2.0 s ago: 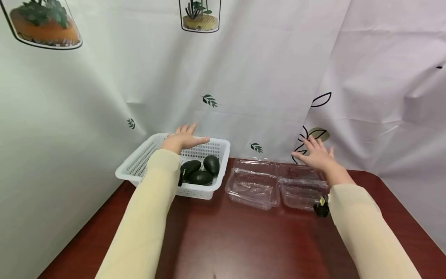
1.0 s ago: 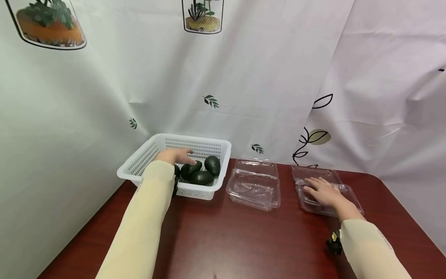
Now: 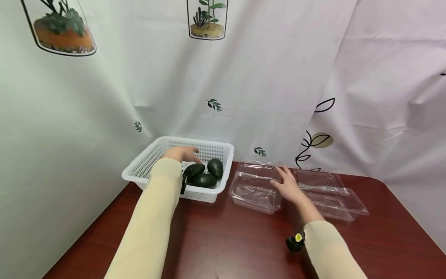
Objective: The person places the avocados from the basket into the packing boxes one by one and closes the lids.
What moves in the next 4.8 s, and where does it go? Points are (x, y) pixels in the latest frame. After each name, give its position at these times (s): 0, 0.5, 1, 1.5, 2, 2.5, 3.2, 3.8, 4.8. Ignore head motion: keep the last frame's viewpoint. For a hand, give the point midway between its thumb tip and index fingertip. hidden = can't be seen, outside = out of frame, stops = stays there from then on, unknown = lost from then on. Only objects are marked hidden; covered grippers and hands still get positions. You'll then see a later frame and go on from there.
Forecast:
dark green avocado: (215, 168) (215, 168) (215, 168) (217, 168) (218, 166) (218, 166) (218, 153) (222, 140) (228, 127)
left hand: (196, 158) (206, 158) (212, 157) (215, 162) (218, 166) (217, 168) (218, 153) (222, 138) (229, 126)
right hand: (273, 175) (278, 184) (281, 186) (282, 184) stops

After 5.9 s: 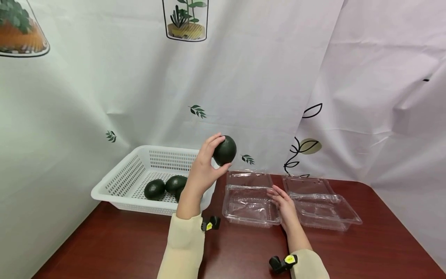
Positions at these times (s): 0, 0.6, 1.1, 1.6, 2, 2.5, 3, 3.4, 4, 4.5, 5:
dark green avocado: (224, 150) (233, 155) (235, 161) (242, 173) (244, 185) (244, 187) (243, 193) (243, 196) (241, 200) stops
left hand: (224, 151) (232, 157) (237, 162) (245, 173) (248, 184) (247, 187) (247, 193) (246, 197) (244, 202) stops

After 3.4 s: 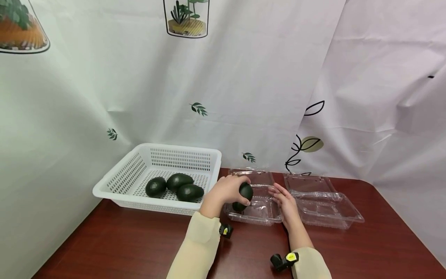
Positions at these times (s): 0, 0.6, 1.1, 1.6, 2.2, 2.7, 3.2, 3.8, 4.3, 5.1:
dark green avocado: (244, 195) (243, 198) (242, 200) (242, 199) (242, 199) (242, 199) (243, 199) (247, 203) stops
left hand: (248, 195) (245, 200) (244, 202) (244, 201) (244, 202) (244, 201) (244, 201) (227, 159) unknown

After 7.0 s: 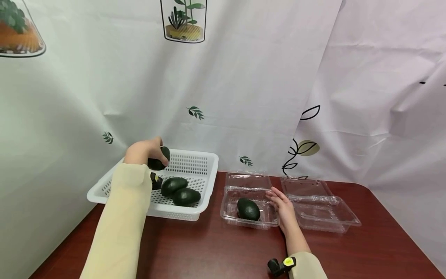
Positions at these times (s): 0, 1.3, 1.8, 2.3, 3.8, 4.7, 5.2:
dark green avocado: (160, 158) (179, 144) (187, 145) (192, 148) (221, 163) (242, 187) (244, 196)
left hand: (160, 155) (180, 141) (187, 143) (192, 146) (220, 161) (243, 186) (245, 196)

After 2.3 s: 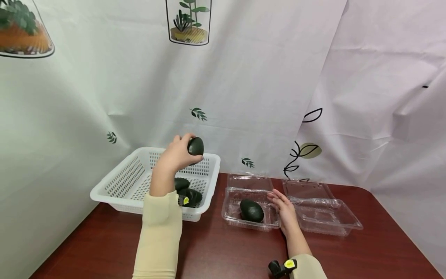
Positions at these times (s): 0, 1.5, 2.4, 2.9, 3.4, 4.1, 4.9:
dark green avocado: (195, 149) (224, 163) (244, 188) (246, 197) (247, 204) (246, 205) (243, 206)
left hand: (195, 147) (223, 162) (244, 187) (246, 197) (248, 203) (247, 206) (244, 204)

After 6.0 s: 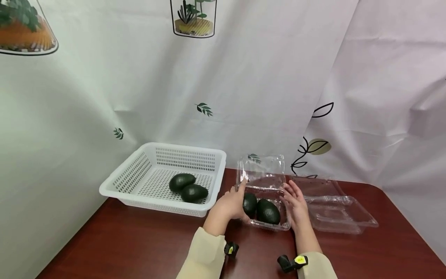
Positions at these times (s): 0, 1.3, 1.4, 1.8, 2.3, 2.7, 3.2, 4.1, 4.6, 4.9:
clear plastic clamshell box: (263, 195) (265, 202) (264, 202) (263, 202) (260, 195) (256, 190) (255, 188) (245, 178) stops
left hand: (246, 201) (257, 188) (257, 193) (256, 208) (256, 201) (253, 196) (252, 195) (257, 200) (259, 192) (238, 178)
right hand: (286, 189) (285, 195) (286, 196) (286, 190) (283, 186) (279, 190) (277, 194) (277, 185) unknown

